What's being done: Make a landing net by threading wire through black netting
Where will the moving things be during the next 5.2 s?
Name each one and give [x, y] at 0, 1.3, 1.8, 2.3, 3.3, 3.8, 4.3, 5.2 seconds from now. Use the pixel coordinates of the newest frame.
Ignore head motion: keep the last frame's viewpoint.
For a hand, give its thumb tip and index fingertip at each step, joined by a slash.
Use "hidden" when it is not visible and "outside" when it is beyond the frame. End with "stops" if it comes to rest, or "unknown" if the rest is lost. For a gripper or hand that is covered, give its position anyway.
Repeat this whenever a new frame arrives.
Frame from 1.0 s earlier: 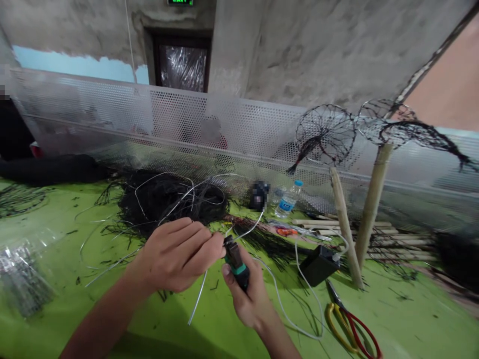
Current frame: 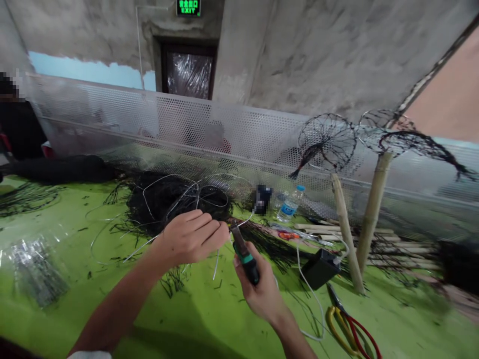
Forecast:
green-handled pliers: [245, 257] [242, 247] [233, 255] [233, 296] [252, 295] stops
curved silver wire: [249, 218] [247, 203] [222, 200] [221, 209] [231, 157] [195, 218] [217, 224] [207, 180]
piece of black netting: hidden hidden [210, 247] [210, 247] [210, 247] [210, 247] [210, 247] [241, 251]
left hand: [225, 229]/[223, 228] [224, 223]/[223, 224] [212, 208]/[207, 215] [212, 212]/[209, 218] [207, 205]/[206, 174] [205, 208]/[215, 211] [207, 235]/[187, 263] [180, 198]/[192, 202]
right hand: [234, 262]/[234, 254] [231, 250]/[233, 250] [239, 268]/[237, 268] [254, 308]/[254, 316] [280, 212]/[268, 220] [209, 263]/[205, 273] [228, 232]/[226, 215] [293, 249]/[290, 249]

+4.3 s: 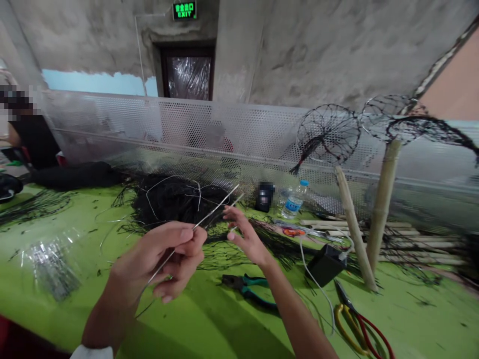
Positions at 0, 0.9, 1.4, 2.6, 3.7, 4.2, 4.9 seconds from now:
curved silver wire: [206, 217] [197, 176] [204, 172] [228, 202] [225, 225] stops
piece of black netting: [217, 240] [231, 244] [199, 263] [213, 291] [213, 270] [213, 267] [219, 266]
left hand: [195, 228]/[177, 255] [171, 195]/[185, 198] [180, 195]/[192, 185] [208, 218]/[216, 209] [206, 230]/[214, 226] [210, 233]/[217, 230] [206, 225]/[217, 219]
right hand: [226, 228]/[224, 212] [287, 242]/[284, 242] outside/[215, 310] [223, 225]/[215, 218] [236, 222]/[233, 228] [238, 222]/[237, 233] [247, 227]/[236, 225]

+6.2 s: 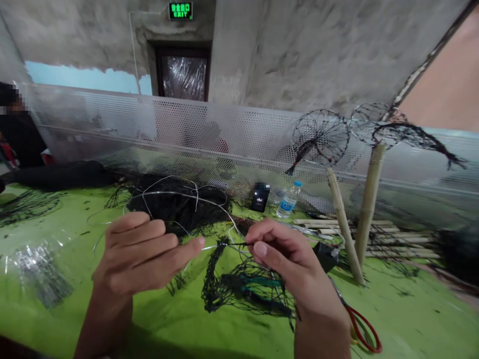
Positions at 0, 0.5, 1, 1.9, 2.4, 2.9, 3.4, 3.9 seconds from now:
curved silver wire: [213, 246] [196, 255] [197, 246] [199, 209] [207, 218] [222, 173] hidden hidden
piece of black netting: [228, 281] [236, 300] [224, 292] [199, 288] [216, 299] outside hidden hidden
right hand: [253, 242]/[247, 245] [261, 288]/[213, 266] [225, 252]/[227, 263] [227, 244]/[228, 226] [232, 273]/[222, 219] [278, 196]/[272, 224] unknown

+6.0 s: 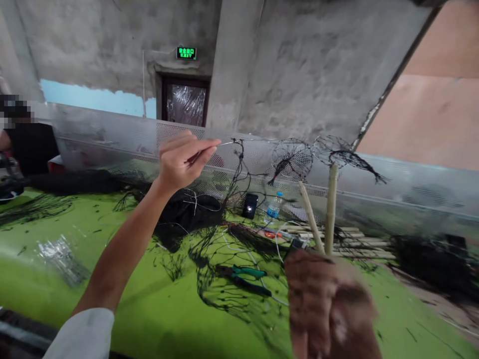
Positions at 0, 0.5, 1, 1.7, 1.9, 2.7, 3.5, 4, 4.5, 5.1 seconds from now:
curved silver wire: [227, 143] [232, 170] [237, 179] [244, 182] [245, 187] [237, 195] [240, 187] [259, 162] [247, 179] [246, 215]
piece of black netting: [217, 261] [249, 269] [232, 264] [230, 262] [219, 263] [225, 271] [222, 254] [223, 239] [202, 260] [238, 272]
left hand: [215, 147]/[225, 143] [220, 173]/[228, 169] [227, 182]/[234, 179] [232, 187]/[239, 186] [233, 188]/[241, 186] [226, 191]/[232, 190] [224, 256]/[227, 215] [208, 255]/[208, 246] [198, 243]/[195, 240] [225, 226]/[234, 198]

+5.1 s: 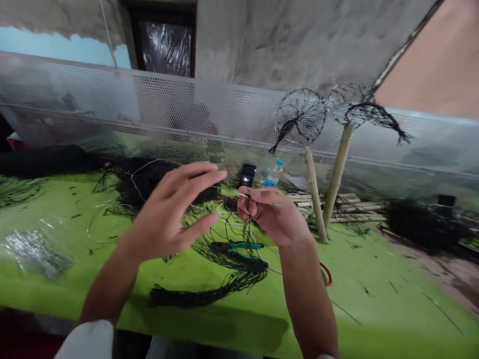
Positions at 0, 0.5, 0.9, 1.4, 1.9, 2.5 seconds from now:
curved silver wire: [243, 194] [237, 194] [236, 194] [239, 197] [238, 204] [241, 206]
piece of black netting: [232, 271] [215, 247] [218, 244] [221, 246] [225, 249] [225, 247]
left hand: [215, 213]/[226, 173] [221, 207]/[235, 199] [228, 202]/[232, 201] [233, 206]/[227, 204] [227, 205]/[226, 203] [228, 203]/[225, 206]
right hand: [247, 193]/[251, 213] [242, 191]/[247, 206] [243, 190]/[248, 206] [242, 193]/[250, 209] [236, 200]/[246, 214] [233, 199]/[241, 213]

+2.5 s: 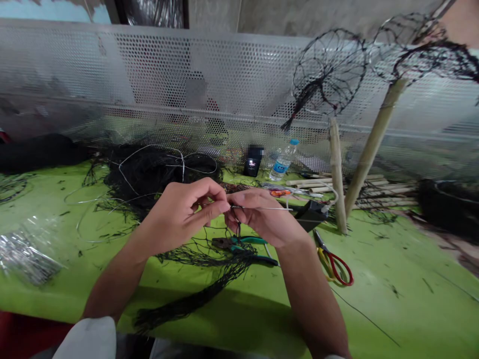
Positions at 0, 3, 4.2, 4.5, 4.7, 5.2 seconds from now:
curved silver wire: [243, 207] [205, 255] [216, 216] [218, 216] [224, 258] [220, 213]
piece of black netting: [221, 269] [194, 302] [203, 292] [203, 292] [201, 286] [195, 288]
left hand: [226, 204]/[222, 207] [166, 252]/[175, 241] [217, 221]/[214, 216] [210, 225]/[211, 217] [202, 215]/[202, 210] [209, 211]/[212, 209]
right hand: [231, 198]/[243, 217] [193, 230]/[200, 234] [227, 226]/[213, 226] [233, 216]/[221, 211] [237, 215]/[224, 210] [234, 221]/[224, 221]

